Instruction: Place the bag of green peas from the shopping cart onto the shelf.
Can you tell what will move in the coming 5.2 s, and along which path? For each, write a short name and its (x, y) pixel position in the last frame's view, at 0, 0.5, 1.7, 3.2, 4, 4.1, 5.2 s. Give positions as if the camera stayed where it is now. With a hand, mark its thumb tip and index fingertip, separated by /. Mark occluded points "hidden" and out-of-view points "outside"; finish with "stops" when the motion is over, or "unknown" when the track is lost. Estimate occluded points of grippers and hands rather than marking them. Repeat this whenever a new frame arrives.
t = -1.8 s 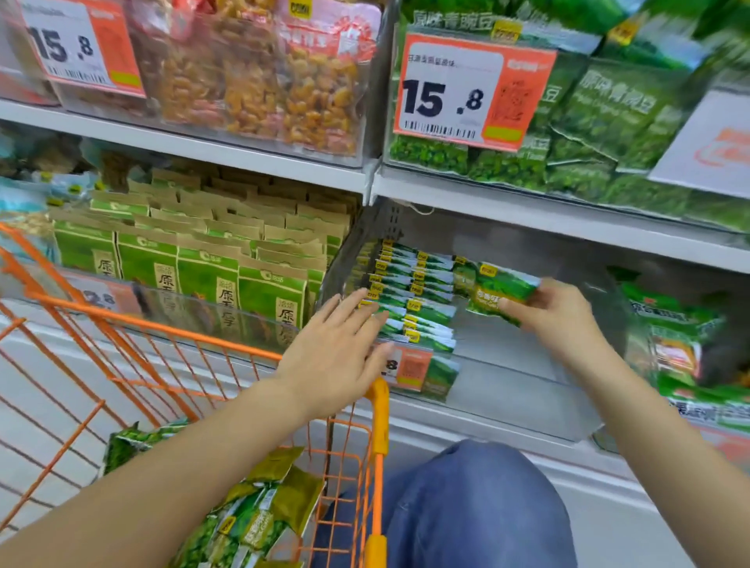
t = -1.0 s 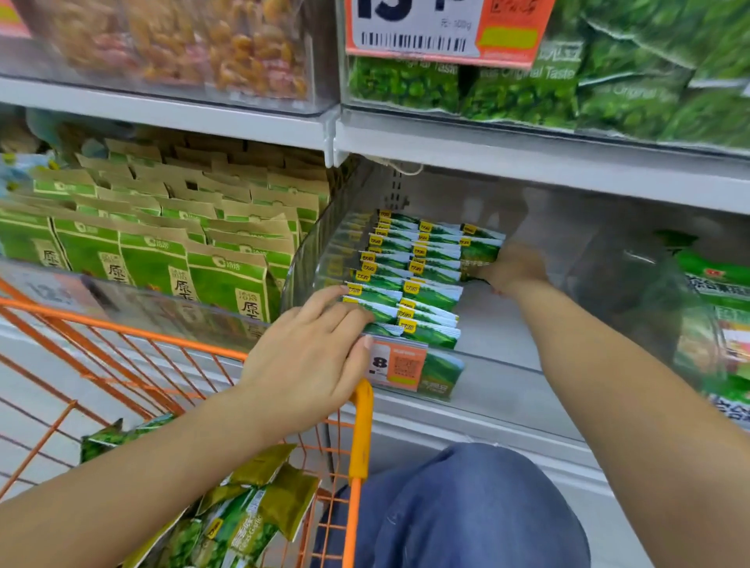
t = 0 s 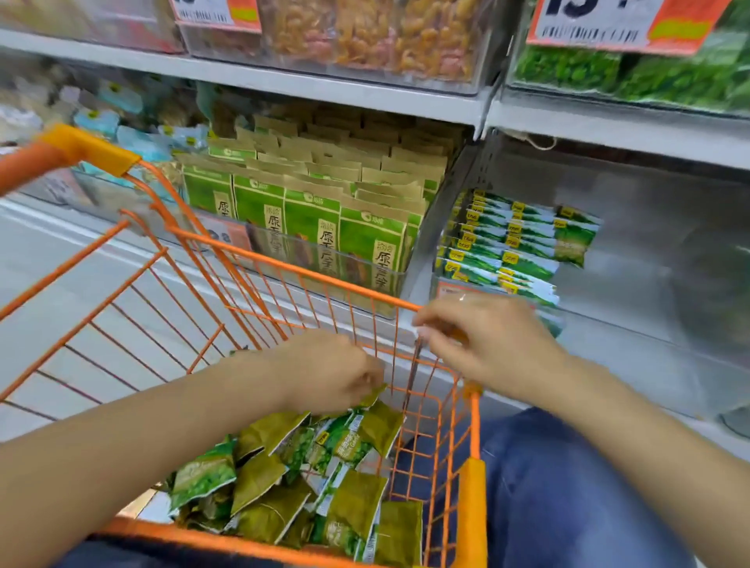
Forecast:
small green pea snack bag: hidden (353, 496) (542, 264) (573, 248) (573, 248) (573, 248) hidden
small green pea snack bag: (398, 533) (398, 533) (398, 533) (398, 533) (387, 513) (381, 449) (613, 251)
left hand: (370, 382)/(375, 382) (341, 518)/(365, 466) (509, 271)/(497, 215) (398, 390)/(410, 375) (382, 496)/(387, 481) (375, 430)/(392, 427) (510, 308)/(495, 286)
right hand: (421, 331)/(415, 334) (407, 340)/(393, 349) (546, 249)/(528, 246) (473, 284)/(460, 287) (402, 377)/(391, 377) (433, 341)/(420, 342) (601, 247)/(632, 230)

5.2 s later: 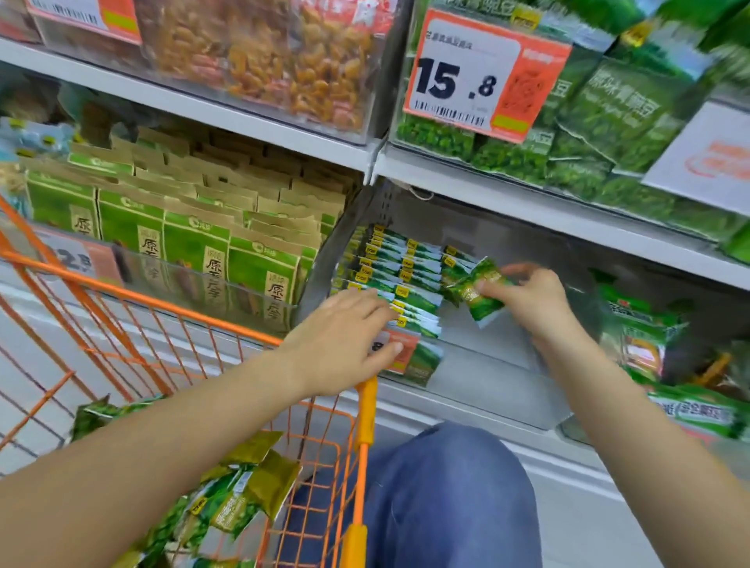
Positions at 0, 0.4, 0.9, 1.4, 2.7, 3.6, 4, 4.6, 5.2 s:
small green pea snack bag: (482, 289) (454, 285) (457, 287) (458, 286) (422, 291) hidden hidden hidden hidden
small green pea snack bag: hidden hidden hidden hidden (197, 299) (466, 285) (463, 291) (455, 294) (455, 294)
left hand: (398, 340)/(388, 319) (396, 342)/(379, 331) (394, 340)/(382, 333) (391, 339)/(387, 328) (189, 319)/(195, 305) (345, 355)/(370, 308) (373, 344)/(372, 304) (369, 340)/(380, 293) outside/(189, 548)
right hand: (474, 285)/(496, 271) (451, 285)/(454, 259) (448, 291)/(474, 305) (449, 290)/(476, 295) (290, 316)/(261, 356) (450, 295)/(476, 273) (467, 300)/(470, 285) (456, 250)/(467, 239) (255, 397)/(251, 387)

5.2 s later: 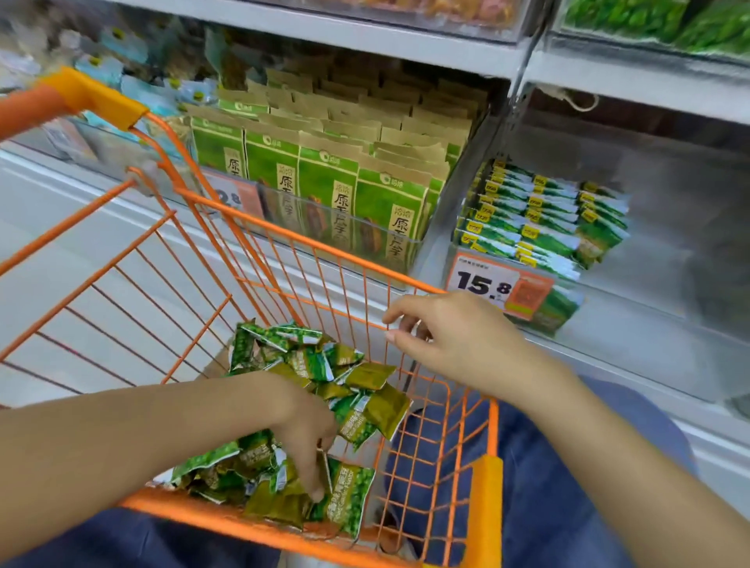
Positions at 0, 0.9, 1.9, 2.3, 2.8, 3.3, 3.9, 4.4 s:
small green pea snack bag: (295, 468) (379, 299) (596, 243) (594, 257) (593, 248) stops
small green pea snack bag: (266, 394) (266, 394) (266, 394) (266, 394) (266, 394) (266, 394) (258, 406) (375, 320)
left hand: (323, 495)/(322, 446) (382, 328)/(398, 296) (517, 300)/(525, 259) (515, 299)/(522, 258) (514, 301)/(523, 260) (381, 359)/(376, 356) (291, 396)/(258, 396) (370, 315)/(382, 327)
right hand: (384, 324)/(378, 316) (392, 313)/(410, 292) (604, 238)/(625, 232) (569, 268)/(610, 257) (573, 264)/(612, 244) (467, 245)/(454, 247) (368, 347)/(366, 325) (403, 265)/(384, 316)

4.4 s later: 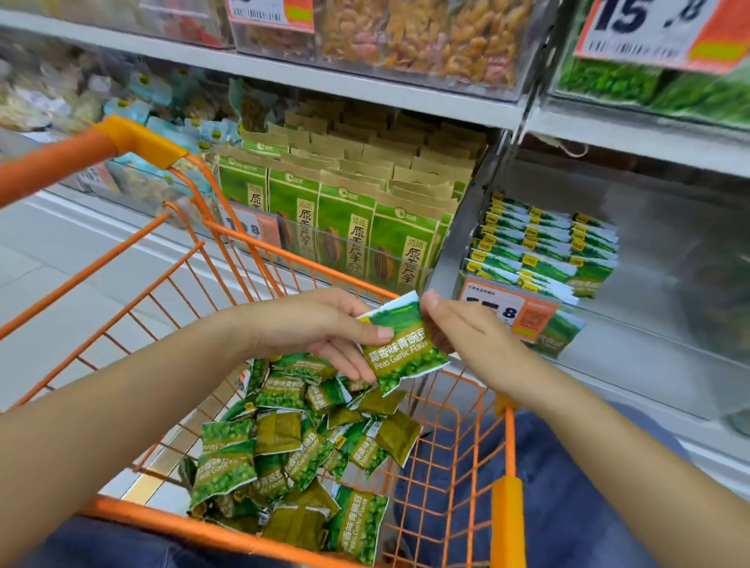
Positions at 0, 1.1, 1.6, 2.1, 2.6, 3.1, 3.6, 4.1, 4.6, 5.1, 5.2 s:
small green pea snack bag: (401, 342) (587, 285) (596, 281) (596, 281) (596, 281) (596, 281) hidden hidden hidden hidden hidden
small green pea snack bag: (308, 454) (308, 454) (308, 454) (318, 460) (403, 321) (505, 287) (616, 291) (592, 294) (599, 292) stops
small green pea snack bag: (381, 402) (381, 402) (381, 402) (381, 402) (381, 402) (381, 402) (381, 402) (381, 402) (381, 402) (391, 400) (395, 377)
left hand: (394, 337)/(403, 349) (507, 307)/(497, 269) (390, 395)/(384, 395) (333, 438)/(335, 443) (404, 292)/(399, 294) (485, 263)/(481, 265) (507, 306)/(494, 284) (502, 309)/(505, 277) (352, 415)/(350, 395) (389, 388)/(378, 393) (389, 361)/(363, 367)
right hand: (423, 292)/(405, 339) (590, 274)/(612, 264) (415, 351)/(408, 350) (393, 381)/(390, 357) (404, 334)/(403, 327) (512, 266)/(495, 271) (623, 286)/(638, 280) (605, 274)/(637, 258) (392, 375)/(386, 366) (407, 337)/(407, 340) (423, 314)/(417, 324)

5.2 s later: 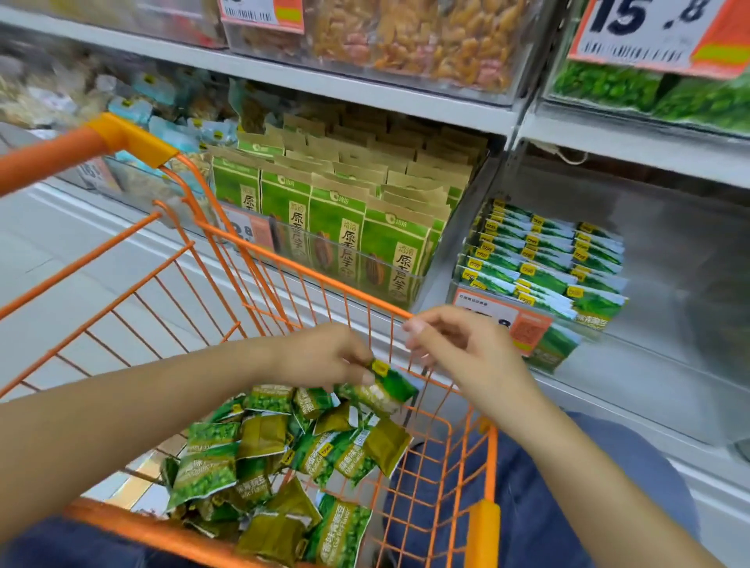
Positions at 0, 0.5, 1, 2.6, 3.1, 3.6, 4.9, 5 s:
small green pea snack bag: (380, 388) (435, 329) (656, 262) (596, 318) (596, 318) (596, 318) hidden hidden
small green pea snack bag: hidden hidden hidden hidden hidden hidden (630, 306) (610, 321)
left hand: (375, 371)/(347, 376) (438, 316)/(423, 317) (506, 311)/(502, 273) unknown
right hand: (407, 324)/(401, 334) (441, 328)/(443, 308) (646, 266)/(644, 255) (405, 341)/(396, 342) (406, 344)/(395, 346) (406, 343)/(395, 346) (626, 319)/(651, 308) (607, 339)/(627, 331)

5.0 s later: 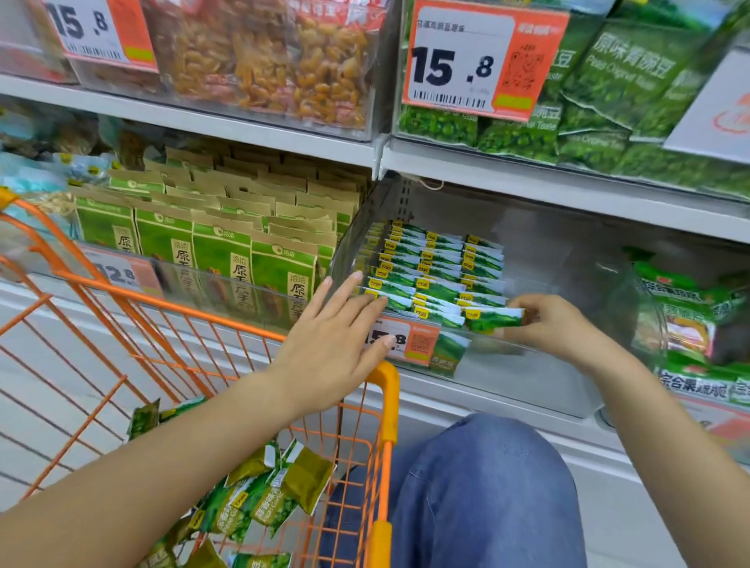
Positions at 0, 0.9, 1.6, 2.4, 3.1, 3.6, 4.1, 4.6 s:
small green pea snack bag: (492, 322) (472, 336) (472, 336) hidden hidden hidden hidden hidden
small green pea snack bag: (305, 475) (305, 475) (317, 454) (424, 328) (481, 335) (480, 345) (478, 357) (478, 357)
left hand: (388, 332)/(378, 303) (268, 470)/(289, 439) (321, 450)/(304, 446) (390, 303)/(414, 328) (402, 343)/(402, 299) (275, 382)/(282, 381) (267, 509)/(301, 462) (280, 489)/(292, 460)
right hand: (492, 338)/(505, 329) (322, 362)/(327, 358) (323, 367)/(316, 363) (424, 329)/(429, 313) (475, 332)/(491, 321) (380, 329)/(379, 335) (309, 384)/(305, 382) (310, 381)/(303, 380)

